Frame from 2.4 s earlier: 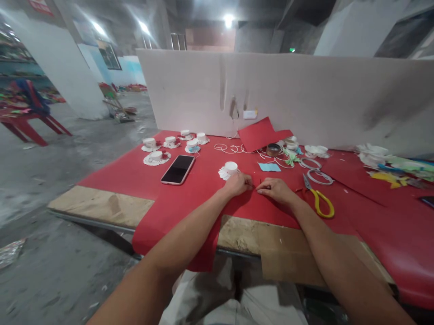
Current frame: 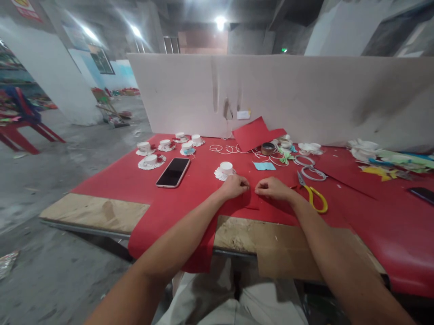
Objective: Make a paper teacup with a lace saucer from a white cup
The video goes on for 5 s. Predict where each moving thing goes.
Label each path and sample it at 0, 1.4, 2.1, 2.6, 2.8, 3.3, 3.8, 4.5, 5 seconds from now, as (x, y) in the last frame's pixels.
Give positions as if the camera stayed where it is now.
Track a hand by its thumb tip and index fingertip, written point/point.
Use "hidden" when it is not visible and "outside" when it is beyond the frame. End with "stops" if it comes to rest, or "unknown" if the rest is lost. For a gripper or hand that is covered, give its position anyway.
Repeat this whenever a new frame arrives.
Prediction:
small red paper strip: (252, 190) (252, 193) (252, 193) (245, 180) (246, 180) (249, 174) (248, 187) stops
left hand: (245, 188)/(249, 189) (247, 194)/(250, 193) (249, 192)/(250, 192) (241, 179)/(243, 180) (243, 181)/(244, 182) (246, 175)/(247, 177) (246, 187)/(247, 188) stops
right hand: (256, 192)/(258, 195) (256, 196)/(256, 196) (256, 194)/(257, 195) (249, 182)/(247, 182) (250, 182)/(248, 183) (255, 178)/(251, 178) (252, 189)/(252, 192) stops

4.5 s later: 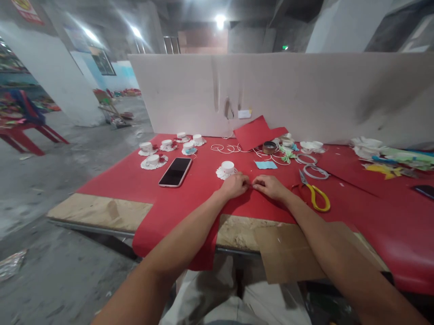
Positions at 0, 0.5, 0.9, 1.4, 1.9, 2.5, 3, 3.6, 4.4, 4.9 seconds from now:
small red paper strip: (251, 185) (251, 187) (251, 185) (255, 188) (255, 189) (253, 189) (253, 189) (254, 192) (255, 196) (255, 197)
left hand: (246, 185)/(248, 186) (245, 186)/(249, 187) (248, 187)/(249, 187) (251, 185)/(252, 186) (252, 189)/(253, 189) (247, 189)/(250, 190) (246, 191)/(251, 192) (248, 193)/(252, 194) (254, 194)/(251, 195) (250, 197)/(252, 196)
right hand: (255, 186)/(254, 188) (255, 188)/(252, 189) (255, 186)/(253, 188) (255, 188)/(257, 190) (259, 191)/(258, 193) (257, 190)/(257, 192) (258, 192)/(256, 194) (258, 196)/(258, 195) (260, 201)/(259, 197) (258, 203)/(260, 197)

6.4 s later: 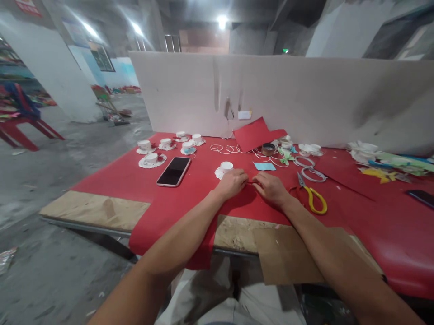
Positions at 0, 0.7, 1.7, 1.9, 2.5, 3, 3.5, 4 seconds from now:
right hand: (254, 184)/(254, 184) (253, 191)/(253, 192) (254, 188)/(253, 189) (254, 190)/(252, 191) (254, 190)/(251, 191) (254, 188)/(253, 191) (256, 190)/(255, 192) (256, 193)/(254, 193)

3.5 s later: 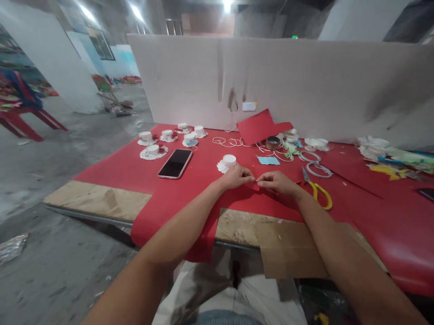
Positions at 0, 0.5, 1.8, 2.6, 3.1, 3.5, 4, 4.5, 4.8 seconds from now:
left hand: (254, 179)/(252, 181) (250, 183)/(252, 185) (248, 187)/(251, 188) (249, 183)/(251, 184) (249, 184)/(251, 186) (249, 182)/(251, 183) (249, 183)/(251, 183) (249, 184)/(251, 184) (249, 181)/(253, 179)

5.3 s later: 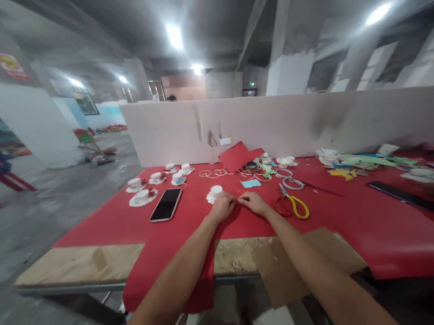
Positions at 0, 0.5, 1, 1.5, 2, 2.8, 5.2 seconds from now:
left hand: (234, 203)/(236, 203) (236, 202)/(239, 203) (238, 203)/(241, 204) (237, 203)/(240, 204) (239, 202)/(240, 205) (242, 199)/(240, 199) (235, 195)/(233, 194)

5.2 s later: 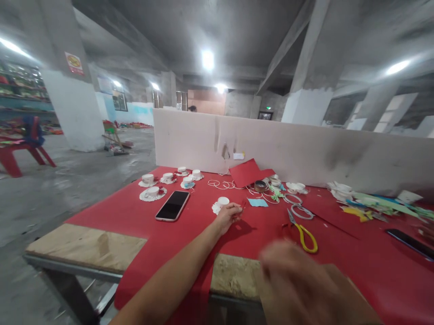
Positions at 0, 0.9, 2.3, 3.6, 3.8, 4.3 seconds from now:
small red paper strip: (242, 209) (243, 213) (245, 213) (248, 215) stops

